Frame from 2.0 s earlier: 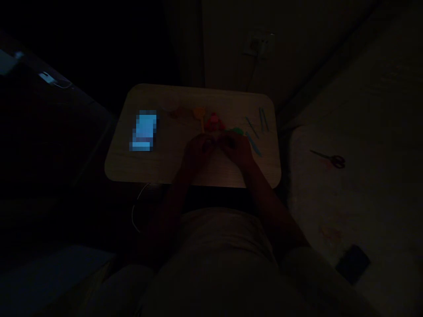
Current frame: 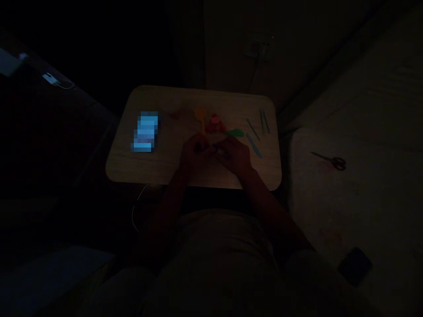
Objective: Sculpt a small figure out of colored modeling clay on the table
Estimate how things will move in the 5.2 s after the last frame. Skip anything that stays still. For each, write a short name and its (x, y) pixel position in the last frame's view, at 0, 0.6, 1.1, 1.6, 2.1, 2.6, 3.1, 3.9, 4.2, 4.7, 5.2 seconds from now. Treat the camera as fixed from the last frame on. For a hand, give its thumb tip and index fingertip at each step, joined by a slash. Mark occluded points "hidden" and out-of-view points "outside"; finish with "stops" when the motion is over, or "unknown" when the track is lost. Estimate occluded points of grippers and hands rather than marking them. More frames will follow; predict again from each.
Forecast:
left hand: (215, 148)/(202, 150) (217, 148)/(218, 151) (208, 142)/(211, 142) (214, 147)/(214, 144) (215, 147)/(213, 142) (215, 149)/(214, 143) (211, 147)/(208, 138) (215, 146)/(216, 147) (217, 149)/(214, 151) (216, 149)/(213, 153) (209, 144)/(207, 149)
right hand: (210, 154)/(214, 148) (211, 154)/(210, 147) (219, 147)/(220, 137) (221, 144)/(218, 141) (219, 144)/(219, 142) (218, 146)/(218, 144) (225, 142)/(223, 142) (213, 151)/(214, 144) (212, 153)/(213, 146) (212, 153)/(210, 150) (236, 135)/(230, 139)

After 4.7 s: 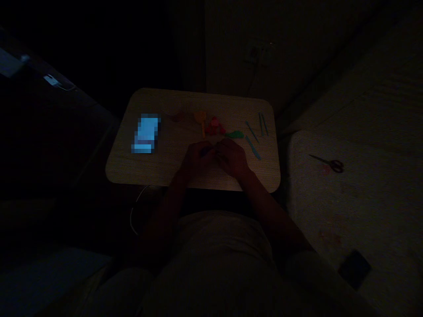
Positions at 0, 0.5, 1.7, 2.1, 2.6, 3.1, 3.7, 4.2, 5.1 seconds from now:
left hand: (216, 151)/(213, 155) (209, 146)/(207, 151) stops
right hand: (212, 155)/(210, 152) (236, 138)/(230, 141) (236, 136)/(232, 136) (231, 138)/(229, 139) (233, 138)/(230, 133) (229, 139)/(227, 138) (235, 137)/(228, 133) (235, 136)/(229, 137) (231, 139)/(228, 135)

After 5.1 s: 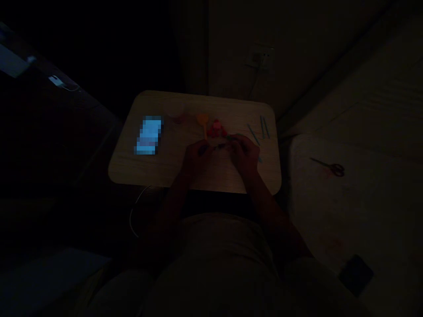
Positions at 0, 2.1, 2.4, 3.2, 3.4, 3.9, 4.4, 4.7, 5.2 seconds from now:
tiny dark clay piece: (214, 149) (212, 147) (210, 147) (209, 142) (210, 144) hidden hidden hidden hidden
left hand: (212, 147)/(209, 152) (211, 145)/(213, 145) (211, 143)/(210, 152) (207, 140)/(212, 139) (208, 141)/(213, 144) (210, 143)/(206, 153) (208, 141)/(210, 148) (207, 140)/(208, 149) (209, 142)/(211, 141)
right hand: (233, 141)/(230, 138) (241, 138)/(234, 153) (242, 138)/(234, 153) (234, 140)/(231, 142) stops

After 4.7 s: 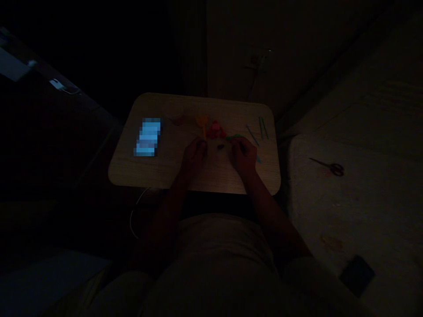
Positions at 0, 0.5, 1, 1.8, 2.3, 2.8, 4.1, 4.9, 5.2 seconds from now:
right hand: (233, 141)/(230, 143) (233, 141)/(229, 143) (234, 141)/(230, 141) (232, 142)/(227, 146) (228, 144)/(226, 142) (224, 147)/(229, 150) (233, 141)/(227, 146) (234, 141)/(229, 133) (228, 144)/(226, 148)

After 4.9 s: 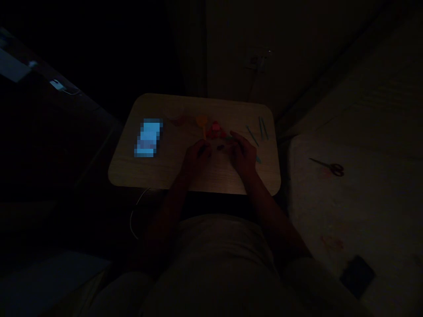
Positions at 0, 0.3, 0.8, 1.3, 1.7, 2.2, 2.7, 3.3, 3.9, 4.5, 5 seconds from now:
right hand: (234, 141)/(229, 134) (228, 144)/(226, 149) (230, 143)/(226, 142) (233, 142)/(231, 156) (233, 141)/(225, 143) (227, 145)/(225, 144) (226, 146)/(223, 145) (235, 140)/(227, 138) (231, 143)/(224, 140) (227, 145)/(223, 139) (226, 145)/(222, 147)

